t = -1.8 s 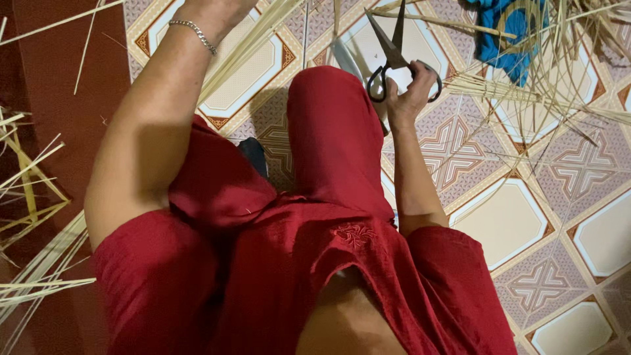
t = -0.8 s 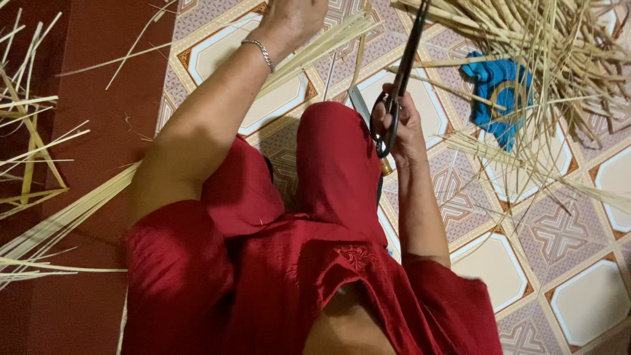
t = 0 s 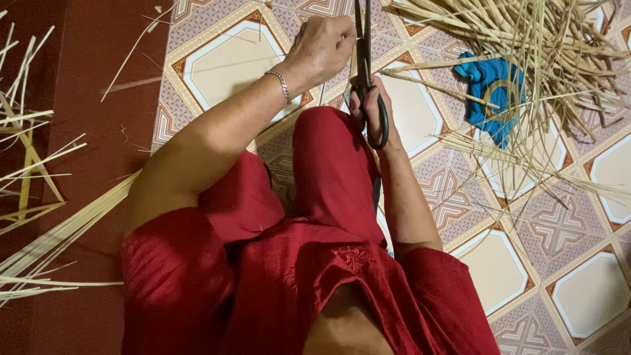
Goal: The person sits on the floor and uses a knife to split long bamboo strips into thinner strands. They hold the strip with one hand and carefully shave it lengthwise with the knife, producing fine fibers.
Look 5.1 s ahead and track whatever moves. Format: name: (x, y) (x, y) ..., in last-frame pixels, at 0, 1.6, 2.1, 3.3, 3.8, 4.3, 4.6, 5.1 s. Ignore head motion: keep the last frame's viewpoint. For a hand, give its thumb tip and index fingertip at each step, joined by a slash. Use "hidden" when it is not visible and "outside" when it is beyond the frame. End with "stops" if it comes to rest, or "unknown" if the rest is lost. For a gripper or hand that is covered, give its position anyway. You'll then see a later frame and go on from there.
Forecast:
black-handled scissors: (365, 71) (405, 179) (384, 158) stops
long thin bamboo strip: (212, 68) hidden (409, 43) (378, 32) outside outside outside outside
left hand: (350, 34)/(349, 40) outside/(334, 2) (412, 35)/(412, 30) (379, 32)/(383, 12) outside outside outside outside
right hand: (375, 85)/(354, 84) (376, 181)/(376, 172) (415, 127)/(428, 114) (437, 27)/(442, 24) outside outside outside outside

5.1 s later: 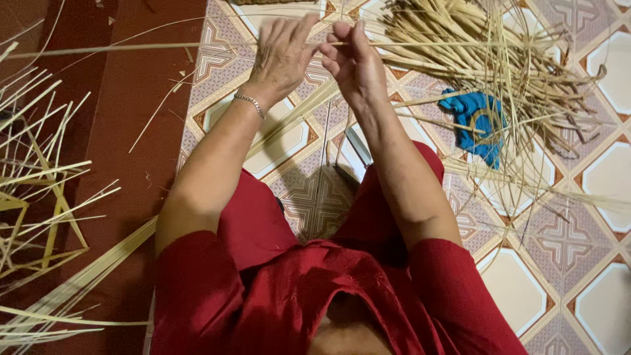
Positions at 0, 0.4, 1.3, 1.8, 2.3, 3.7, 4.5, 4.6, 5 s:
wooden-handled knife: (362, 151) (362, 151) (362, 151) (362, 151) (362, 151) (362, 151) (430, 29) (399, 24) (352, 57)
long thin bamboo strip: (317, 44) (330, 30) (218, 78) (200, 68) (200, 70) (202, 75) (180, 80) (176, 87) (180, 73)
left hand: (313, 44)/(312, 22) (228, 33)/(224, 29) (365, 68)/(364, 64) (345, 56)/(347, 56) (344, 53)/(339, 56) (333, 55)/(330, 58) (326, 41)/(327, 43) (318, 40)/(323, 41) (317, 46)/(315, 48)
right hand: (361, 24)/(338, 29) (489, 8)/(476, 16) (283, 85)/(279, 80) (394, 137)/(393, 142) (388, 160)/(390, 164) (381, 170)/(386, 168) (454, 46)/(436, 22) (425, 37)/(408, 5) (363, 66)/(358, 42)

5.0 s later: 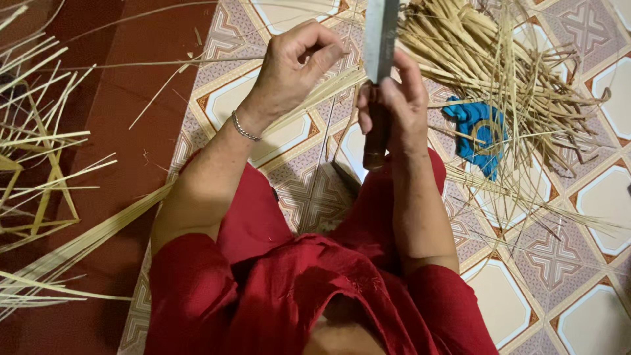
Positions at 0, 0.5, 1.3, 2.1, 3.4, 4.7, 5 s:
wooden-handled knife: (379, 67) (386, 77) stops
long thin bamboo strip: (202, 62) (216, 63) (216, 65) (219, 66) stops
left hand: (342, 51)/(340, 53) (354, 65)/(352, 66) (354, 71)/(353, 70) (356, 75)/(349, 77) (355, 71)/(354, 71) stops
right hand: (387, 77)/(383, 51) (409, 69)/(366, 57) (403, 81)/(362, 70) (397, 87)/(360, 69) (401, 81)/(358, 62) (403, 83)/(360, 72) (399, 87)/(362, 76)

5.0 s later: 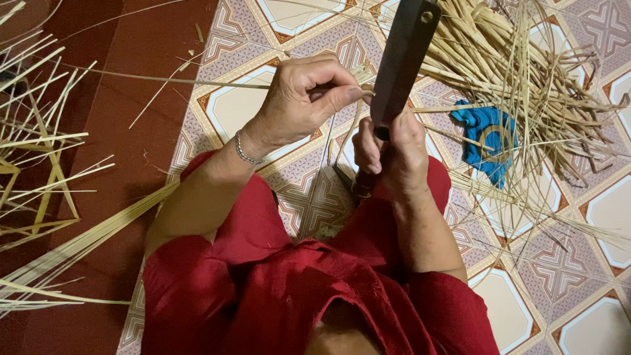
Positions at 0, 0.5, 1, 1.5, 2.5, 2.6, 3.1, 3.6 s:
wooden-handled knife: (388, 101) (384, 100) (380, 98) (384, 96) (402, 93) (401, 94) (375, 92) (377, 89)
long thin bamboo strip: (212, 83) (212, 84) (213, 87) (213, 84) (224, 92) (223, 94) (228, 99) (245, 85)
left hand: (360, 94)/(356, 96) (362, 96)/(349, 100) (361, 103)/(351, 104) (352, 92)/(344, 95) (348, 91)/(345, 97) (350, 92)/(346, 98) (355, 93)/(351, 97) (347, 92)/(342, 96)
right hand: (405, 116)/(365, 97) (401, 113)/(367, 95) (400, 108)/(369, 97) (406, 101)/(355, 92) (426, 94)/(360, 80) (420, 95)/(358, 88) (393, 97)/(357, 90) (399, 95)/(354, 81)

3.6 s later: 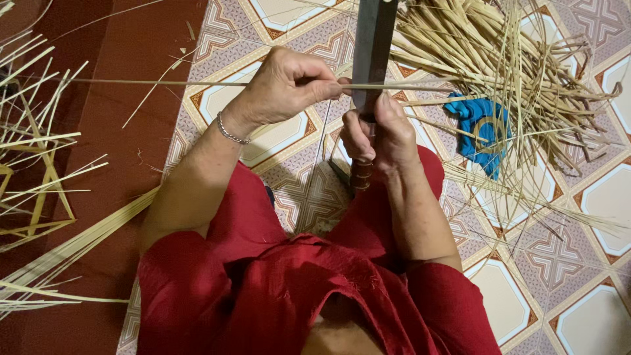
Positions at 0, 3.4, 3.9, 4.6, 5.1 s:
wooden-handled knife: (368, 85) (355, 93) (356, 69) (424, 56) (365, 61)
long thin bamboo strip: (237, 84) (374, 45) (371, 46) (339, 12) (334, 59)
right hand: (390, 90)/(345, 78) (360, 59)/(347, 65) (364, 55)/(347, 67) (443, 45)/(411, 36) (384, 45)/(349, 34)

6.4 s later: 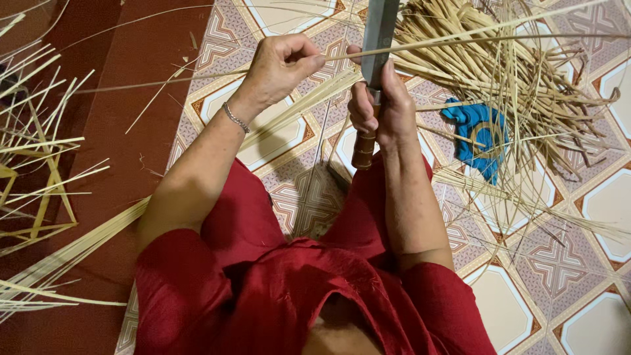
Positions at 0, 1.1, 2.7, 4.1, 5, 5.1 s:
wooden-handled knife: (374, 71) (351, 102) (326, 80) (281, 282) (428, 107) (431, 98)
long thin bamboo strip: (343, 57) (372, 58) (324, 61) (256, 236) (315, 120) (323, 116)
left hand: (322, 61)/(317, 65) (368, 57)/(363, 57) (320, 8)/(332, 6) (236, 198)/(229, 194) (287, 100)/(277, 98) (286, 93)/(276, 91)
right hand: (394, 60)/(351, 48) (354, 73)/(343, 91) (335, 65)/(314, 70) (338, 273)/(286, 240) (450, 105)/(398, 105) (454, 93)/(406, 91)

